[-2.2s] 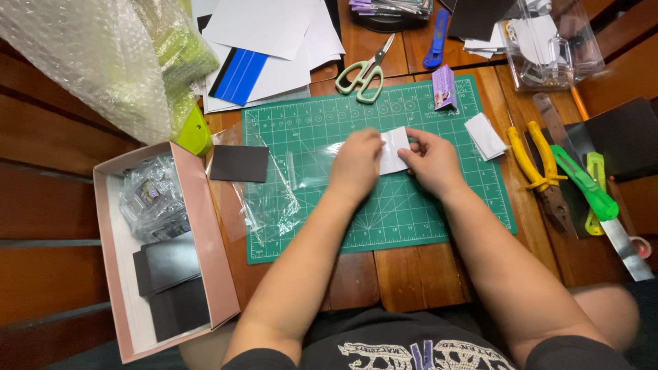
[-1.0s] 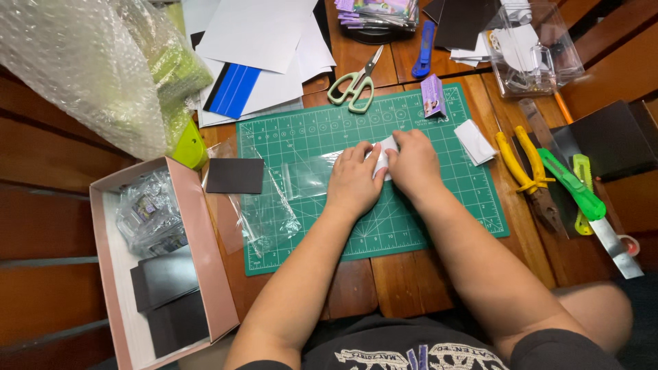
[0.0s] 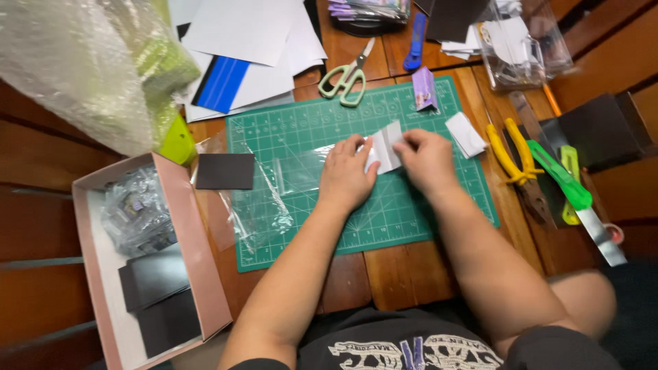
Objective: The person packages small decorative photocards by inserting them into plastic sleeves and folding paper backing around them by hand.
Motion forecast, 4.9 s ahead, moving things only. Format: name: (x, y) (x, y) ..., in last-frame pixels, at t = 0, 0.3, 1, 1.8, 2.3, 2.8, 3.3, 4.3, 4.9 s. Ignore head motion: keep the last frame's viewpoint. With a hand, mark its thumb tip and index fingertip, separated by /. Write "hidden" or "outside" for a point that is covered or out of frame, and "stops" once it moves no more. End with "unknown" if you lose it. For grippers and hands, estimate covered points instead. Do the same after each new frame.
purple and white folded header card: (385, 149) (382, 152) (382, 152) (380, 153) (377, 153) (370, 155) stops
left hand: (378, 164)/(370, 142) (378, 165)/(370, 141) (377, 165)/(370, 142) (378, 168)/(374, 144) (380, 173)/(372, 146) (370, 167)/(360, 147) (357, 161)/(356, 154) stops
right hand: (395, 143)/(398, 140) (462, 139)/(465, 116) (467, 139)/(480, 122) (397, 149)/(394, 140) (392, 154)/(387, 135) (377, 159)/(371, 150) stops

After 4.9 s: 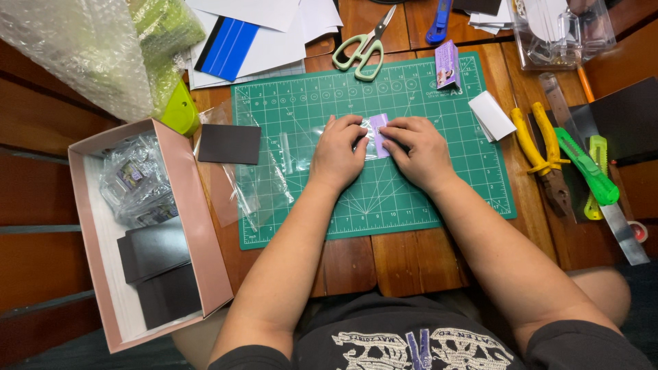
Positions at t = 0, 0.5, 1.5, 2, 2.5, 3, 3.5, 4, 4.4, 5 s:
left hand: (368, 140)/(367, 132) (377, 146)/(372, 128) (379, 151)/(373, 118) (379, 152)/(371, 118) (378, 152)/(372, 118) (394, 135)/(372, 111) (395, 115)/(370, 109) (395, 116)/(368, 109) (395, 117)/(368, 109) (396, 126)/(371, 108)
right hand: (385, 140)/(383, 133) (385, 141)/(383, 133) (378, 126)/(399, 115) (379, 121)/(399, 111) (394, 151)/(416, 125) (386, 155)/(409, 130) (385, 153)/(412, 130) (386, 134)/(410, 120) (393, 152)/(411, 132) (387, 151)/(412, 129)

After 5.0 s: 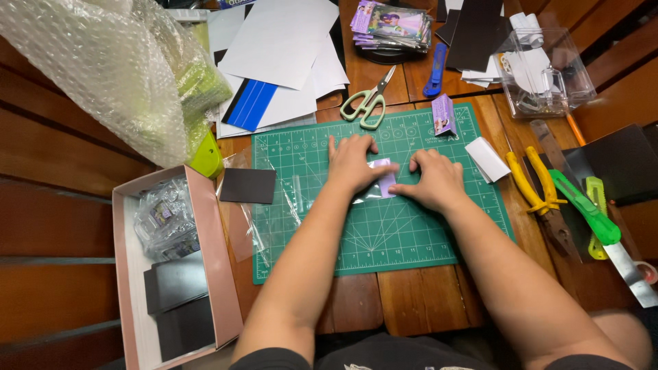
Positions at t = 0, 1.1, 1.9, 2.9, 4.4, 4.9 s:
purple and white folded header card: (387, 178) (387, 182) (386, 176) (366, 172) (310, 196) (317, 196)
clear plastic sleeve: (315, 191) (314, 192) (315, 190) (367, 206) (379, 193) (384, 193)
left hand: (398, 169)/(374, 154) (393, 165)/(363, 149) (378, 141)/(362, 147) (362, 154)/(368, 160) (383, 181)/(376, 161) (381, 174)/(377, 175)
right hand: (391, 192)/(414, 172) (384, 166)/(412, 169) (381, 193)/(398, 170) (374, 156)/(378, 126) (395, 178)/(398, 174) (396, 175)/(396, 169)

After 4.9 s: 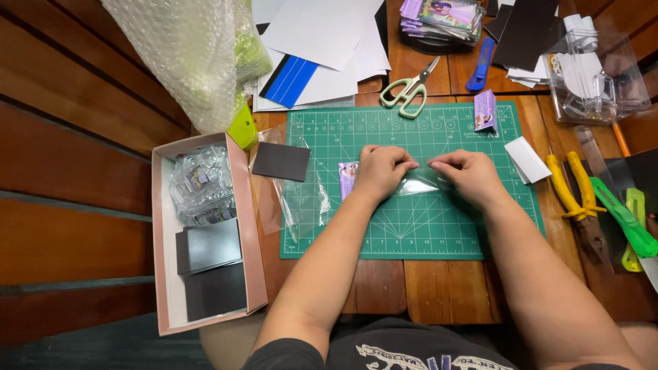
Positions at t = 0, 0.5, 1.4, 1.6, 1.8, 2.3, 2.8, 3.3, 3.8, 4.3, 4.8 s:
purple and white folded header card: (347, 180) (347, 180) (353, 167) (354, 166) (349, 194) (345, 182) (346, 178) stops
clear plastic sleeve: (416, 183) (413, 184) (421, 171) (421, 170) (425, 174) (410, 181) (415, 178) stops
holographic photocard with black back: (281, 161) (281, 161) (275, 159) (273, 156) (279, 140) (360, 125) (484, 151) (466, 158) (465, 158) (473, 149) (477, 143)
left hand: (416, 164)/(411, 165) (417, 166)/(414, 163) (417, 164)/(411, 163) (417, 164)/(412, 163) (419, 164)/(414, 163) (413, 155)/(397, 168) (412, 158)/(411, 160) stops
right hand: (432, 167)/(432, 160) (401, 112)/(418, 118) (291, 176)/(295, 165) (287, 169)/(296, 163) (300, 149)/(305, 147) (385, 127)/(385, 115) (505, 160)/(508, 143) (485, 165)/(484, 150) (486, 165)/(485, 150) (497, 157)/(499, 139) (501, 151)/(504, 134)

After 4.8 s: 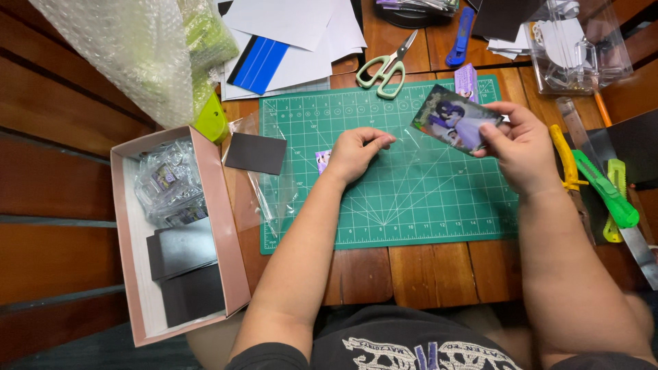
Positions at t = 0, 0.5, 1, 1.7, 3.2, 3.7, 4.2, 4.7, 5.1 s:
purple and white folded header card: (324, 162) (324, 163) (322, 162) (366, 201) (391, 209) (390, 192) (392, 194) stops
clear plastic sleeve: (396, 156) (389, 160) (386, 157) (390, 163) (396, 173) (400, 153) (402, 155) stops
holographic photocard with black back: (455, 121) (440, 145) (437, 143) (424, 113) (399, 160) (402, 147) (404, 148) (407, 151) (406, 153)
left hand: (389, 138)/(393, 140) (391, 141)/(393, 139) (398, 135)/(396, 141) (408, 122)/(403, 120) (393, 102)/(391, 108) (392, 128)/(402, 138) (390, 126)/(403, 134) (394, 126)/(407, 139) (395, 126)/(408, 136)
right hand: (481, 128)/(483, 110) (461, 146)/(456, 130) (462, 134)/(448, 122) (451, 98)/(450, 82) (402, 135)/(401, 122) (412, 113)/(412, 106) (411, 115)/(410, 108) (410, 118)/(406, 108) (408, 121)/(404, 112)

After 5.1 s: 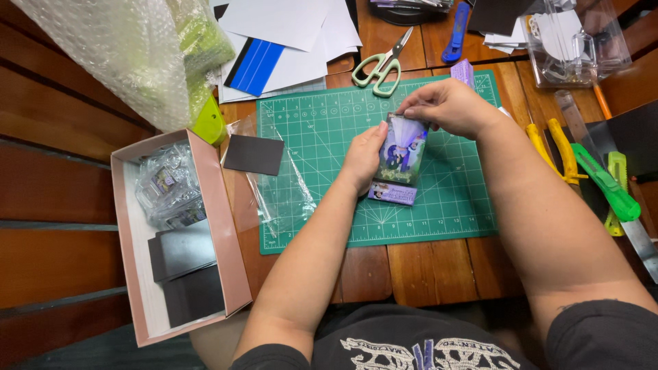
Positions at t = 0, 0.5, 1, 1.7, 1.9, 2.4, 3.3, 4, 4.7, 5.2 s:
purple and white folded header card: (393, 193) (392, 194) (396, 179) (403, 179) (402, 178) (402, 178) (401, 175) stops
clear plastic sleeve: (401, 154) (400, 155) (403, 136) (408, 130) (409, 130) (409, 129) (411, 128) stops
holographic photocard with black back: (403, 150) (402, 152) (404, 132) (407, 131) (408, 131) (408, 129) (409, 128) stops
left hand: (392, 123)/(405, 133) (391, 124)/(405, 133) (412, 160)/(405, 142) (409, 173)/(401, 135) (406, 170)/(401, 133) (406, 169)/(401, 133) (404, 165)/(400, 134) stops
right hand: (404, 117)/(400, 109) (404, 125)/(400, 114) (414, 101)/(413, 93) (431, 104)/(428, 100) (431, 101)/(429, 100) (433, 99)/(433, 98) (438, 101)/(437, 100) (436, 97)/(433, 96) (424, 101)/(423, 96) (424, 97)/(424, 97)

